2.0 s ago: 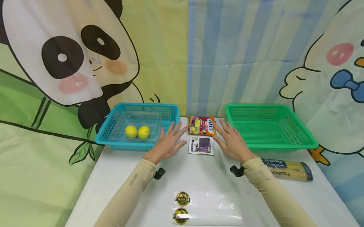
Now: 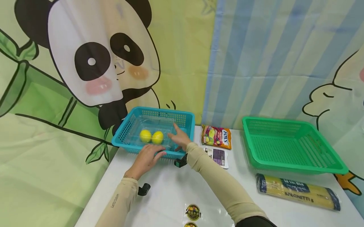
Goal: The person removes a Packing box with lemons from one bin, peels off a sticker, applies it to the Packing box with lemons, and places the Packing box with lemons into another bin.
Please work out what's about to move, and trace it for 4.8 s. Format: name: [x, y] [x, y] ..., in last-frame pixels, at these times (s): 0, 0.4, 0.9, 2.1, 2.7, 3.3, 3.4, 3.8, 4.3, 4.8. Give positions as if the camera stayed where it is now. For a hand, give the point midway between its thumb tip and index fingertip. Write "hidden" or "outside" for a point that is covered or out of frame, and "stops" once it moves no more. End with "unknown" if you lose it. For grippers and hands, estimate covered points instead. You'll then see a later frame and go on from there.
clear plastic box with lemons: [152, 131] [152, 131] [152, 130] [156, 127] [163, 122] [183, 120] [190, 121] [210, 127] [223, 146] [222, 164]
right hand: [169, 128] [168, 127] [167, 128] [175, 122] [184, 116] [209, 117] [216, 118] [236, 125] [252, 147] [251, 168]

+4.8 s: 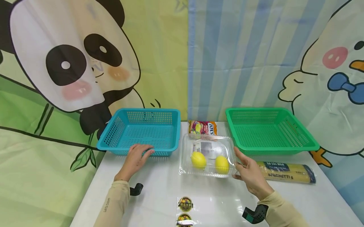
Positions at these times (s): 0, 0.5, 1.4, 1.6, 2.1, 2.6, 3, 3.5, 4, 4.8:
clear plastic box with lemons: [207, 155] [207, 164] [207, 165] stops
left hand: [152, 150] [152, 150] [152, 150] [152, 150] [153, 149] [166, 168] [178, 194] [180, 198] [181, 198] [183, 200]
right hand: [234, 156] [233, 165] [233, 167] [233, 167] [235, 164] [210, 182] [193, 201] [189, 208] stops

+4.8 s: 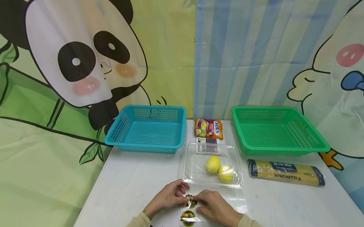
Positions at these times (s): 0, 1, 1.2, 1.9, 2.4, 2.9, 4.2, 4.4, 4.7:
round black and gold sticker: [190, 201] [191, 202] [191, 202] [190, 201] [192, 195] [196, 177] [213, 155] stops
left hand: [187, 197] [188, 194] [188, 194] [186, 192] [184, 196] [188, 178] [204, 156] stops
right hand: [193, 206] [191, 201] [190, 199] [193, 201] [194, 196] [201, 181] [218, 158] stops

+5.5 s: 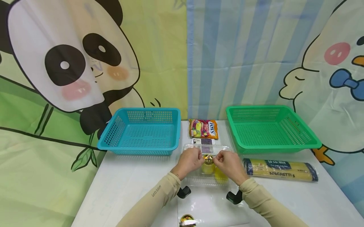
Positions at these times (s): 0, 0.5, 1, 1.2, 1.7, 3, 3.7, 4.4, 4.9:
left hand: [199, 161] [199, 161] [200, 160] [202, 157] [206, 165] [189, 154] [186, 159] stops
right hand: [215, 162] [215, 162] [217, 160] [215, 158] [208, 168] [224, 157] [263, 142] [264, 148] [264, 148]

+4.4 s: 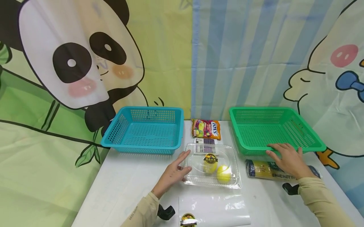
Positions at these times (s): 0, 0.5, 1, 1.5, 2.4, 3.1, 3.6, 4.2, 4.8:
clear plastic box with lemons: [212, 165] [212, 163] [214, 157] [217, 150] [229, 128] [249, 115] [261, 116] [267, 120] [269, 125]
round black and gold sticker: [210, 158] [209, 157] [209, 151] [213, 144] [225, 122] [246, 109] [259, 109] [267, 114] [270, 120]
left hand: [189, 159] [187, 159] [186, 156] [189, 150] [201, 126] [223, 113] [236, 113] [245, 117] [250, 122]

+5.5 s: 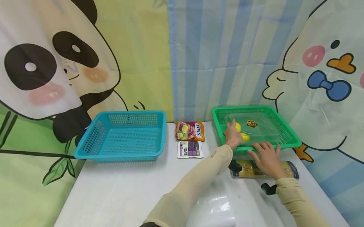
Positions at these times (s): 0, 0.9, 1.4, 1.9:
left hand: [235, 126] [235, 130] [234, 129] [243, 126]

